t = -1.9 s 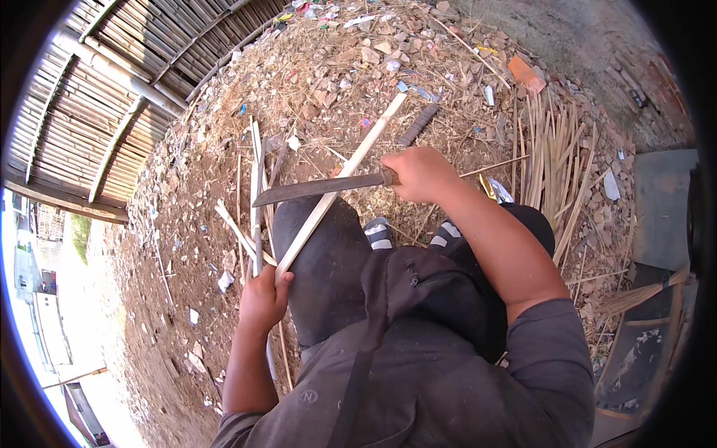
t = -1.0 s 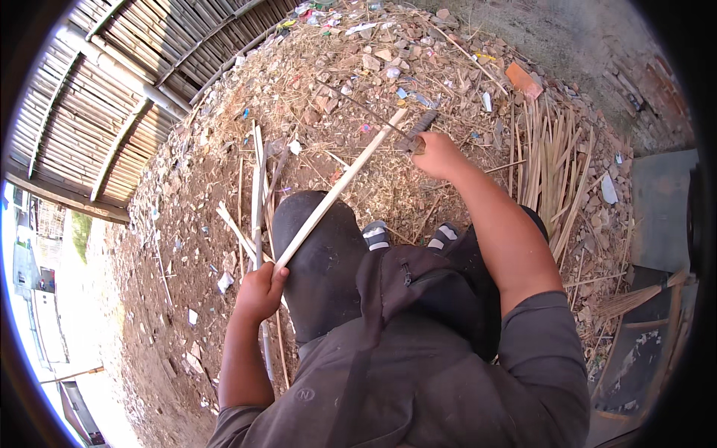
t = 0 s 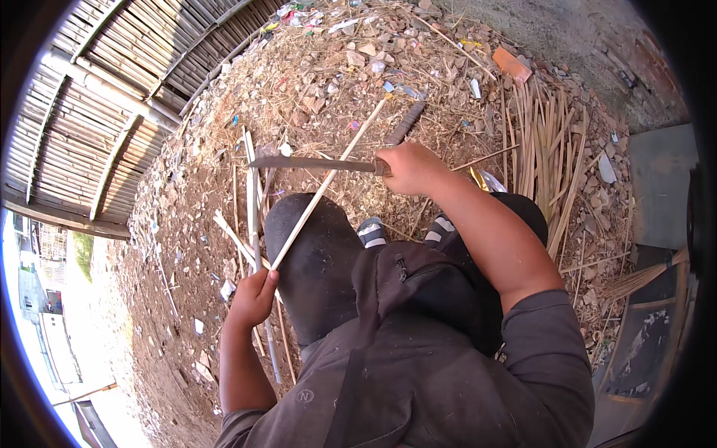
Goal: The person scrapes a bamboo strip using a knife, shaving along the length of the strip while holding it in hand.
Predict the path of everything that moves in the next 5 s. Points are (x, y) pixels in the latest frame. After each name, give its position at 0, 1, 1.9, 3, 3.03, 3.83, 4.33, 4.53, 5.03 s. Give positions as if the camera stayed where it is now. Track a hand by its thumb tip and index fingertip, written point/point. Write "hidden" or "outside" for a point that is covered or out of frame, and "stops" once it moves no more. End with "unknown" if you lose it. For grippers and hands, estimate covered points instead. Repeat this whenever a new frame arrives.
long bamboo strip: (327, 183) (329, 188) (341, 191) (333, 183) (332, 183) (333, 186) (329, 184) (329, 188) (330, 191)
long knife with wooden handle: (325, 165) (345, 145) (335, 153) (351, 130) (364, 109) (354, 125) (346, 135) (330, 166) (349, 133)
right hand: (395, 170)/(392, 155) (407, 165)/(409, 153) (394, 178)/(397, 164) (405, 158)/(402, 146) (407, 154)/(405, 141) (405, 161)/(405, 150) (403, 164)/(402, 150) (397, 166)/(395, 154) (400, 159)/(399, 151)

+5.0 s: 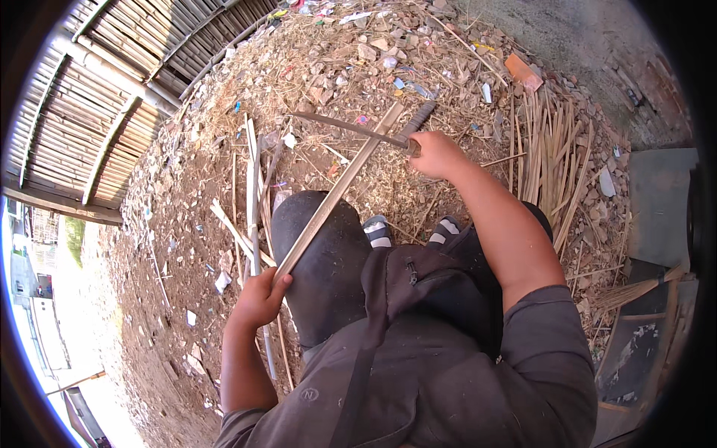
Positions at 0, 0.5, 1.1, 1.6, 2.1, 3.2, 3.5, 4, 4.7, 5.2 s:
long knife with wooden handle: (360, 130) (335, 159) (398, 97) (359, 128) (343, 158) (354, 139) (337, 153) (363, 127) (362, 130) (328, 186)
right hand: (412, 160)/(411, 151) (406, 167)/(400, 153) (433, 143)/(436, 130) (420, 156)/(422, 142) (405, 176)/(404, 161) (403, 173)/(404, 169) (400, 173)/(397, 165) (410, 164)/(411, 156) (411, 168)/(410, 158) (402, 181)/(399, 173)

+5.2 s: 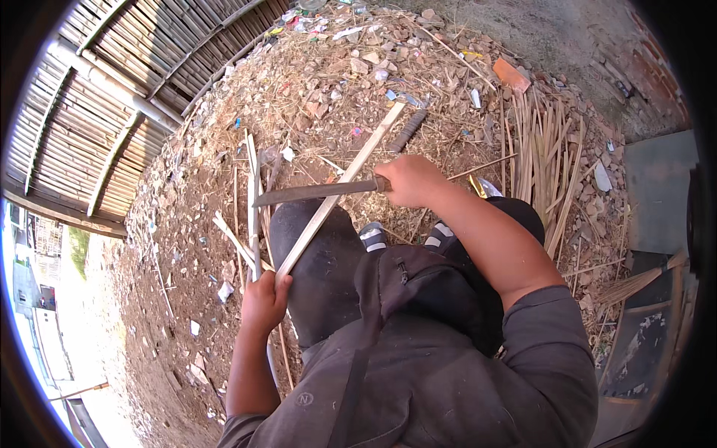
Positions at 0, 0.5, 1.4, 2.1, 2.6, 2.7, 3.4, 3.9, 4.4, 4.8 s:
long knife with wooden handle: (326, 190) (333, 175) (317, 199) (317, 200) (348, 138) (351, 135) (371, 117) (399, 107) (364, 128) (365, 133)
right hand: (396, 184)/(393, 177) (398, 190)/(397, 184) (378, 200)/(379, 193) (382, 194)/(382, 186) (396, 174)/(394, 167) (398, 168)/(396, 160) (415, 162)/(412, 154) (426, 150)/(429, 141) (408, 169)/(409, 162) (405, 169)/(404, 160)

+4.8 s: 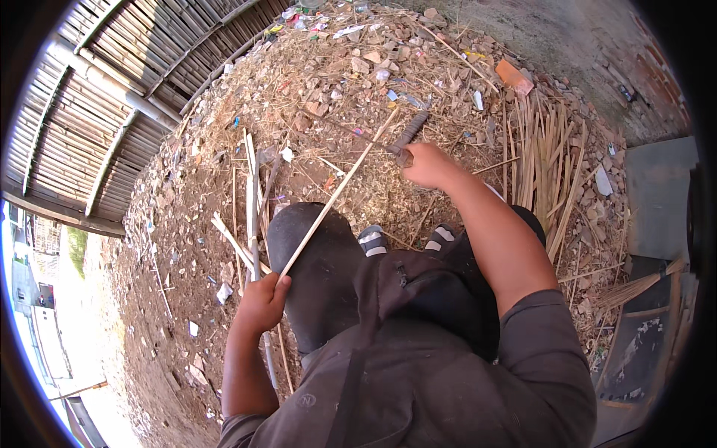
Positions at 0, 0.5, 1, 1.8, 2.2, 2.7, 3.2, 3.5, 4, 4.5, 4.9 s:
long knife with wooden handle: (362, 137) (325, 188) (339, 169) (323, 186) (321, 188) (343, 141) (340, 141) (334, 169) (335, 153) (320, 165) (308, 207)
right hand: (403, 174)/(402, 165) (391, 190)/(393, 181) (394, 187)/(399, 166) (388, 199)/(390, 181) (391, 195)/(389, 180) (392, 182)/(392, 172) (395, 178)/(392, 159) (395, 187)/(402, 171) (392, 183)/(392, 168) (384, 195)/(383, 184) (376, 207)/(375, 197)

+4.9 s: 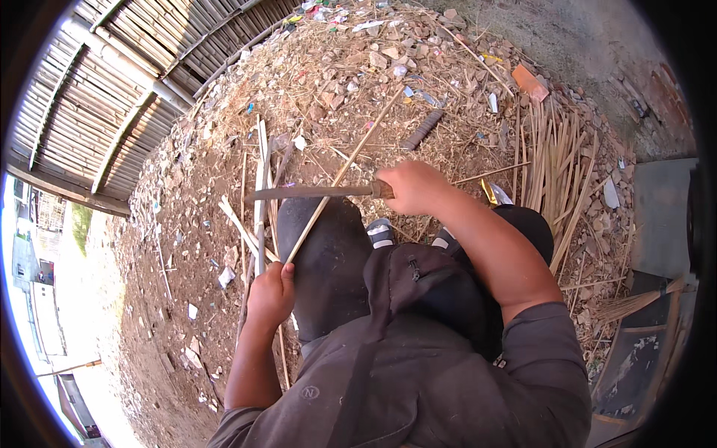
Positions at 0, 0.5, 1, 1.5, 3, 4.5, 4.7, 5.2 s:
long knife with wooden handle: (323, 192) (374, 121) (342, 151) (350, 159) (362, 144) (398, 114) (348, 170) (349, 157)
left hand: (289, 264)/(282, 276) (293, 263)/(284, 276) (289, 261)/(280, 276) (287, 260)/(278, 277) (279, 266)/(279, 291) (278, 261)/(272, 287) (278, 264)/(273, 290) (288, 277)/(280, 292)
right hand: (391, 198)/(390, 187) (419, 167)/(420, 159) (404, 182)/(401, 171) (411, 181)/(406, 168) (414, 171)/(413, 158) (433, 157)/(429, 142) (415, 177)/(409, 162) (414, 179)/(413, 167)

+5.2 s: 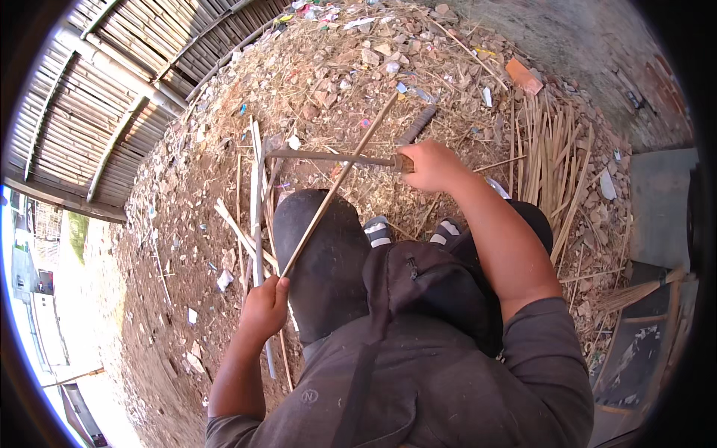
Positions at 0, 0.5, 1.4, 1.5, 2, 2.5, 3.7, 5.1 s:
long bamboo strip: (336, 186) (342, 190) (342, 183) (343, 185) (340, 187) (347, 188) (280, 101) (299, 141)
long knife with wooden handle: (342, 158) (362, 127) (365, 126) (376, 119) (344, 158) (423, 103) (564, 173) hidden
left hand: (287, 281)/(279, 296) (287, 280)/(278, 288) (287, 274)/(277, 284) (286, 273)/(276, 283) (283, 272)/(271, 280) (284, 269)/(271, 275) (268, 232)/(273, 250) (276, 253)/(277, 272)
right hand: (408, 178)/(406, 166) (414, 161)/(411, 152) (420, 168)/(416, 155) (423, 158)/(420, 145) (415, 172)/(411, 162) (446, 149)/(449, 138) (583, 207)/(585, 182) (547, 244)/(548, 232)

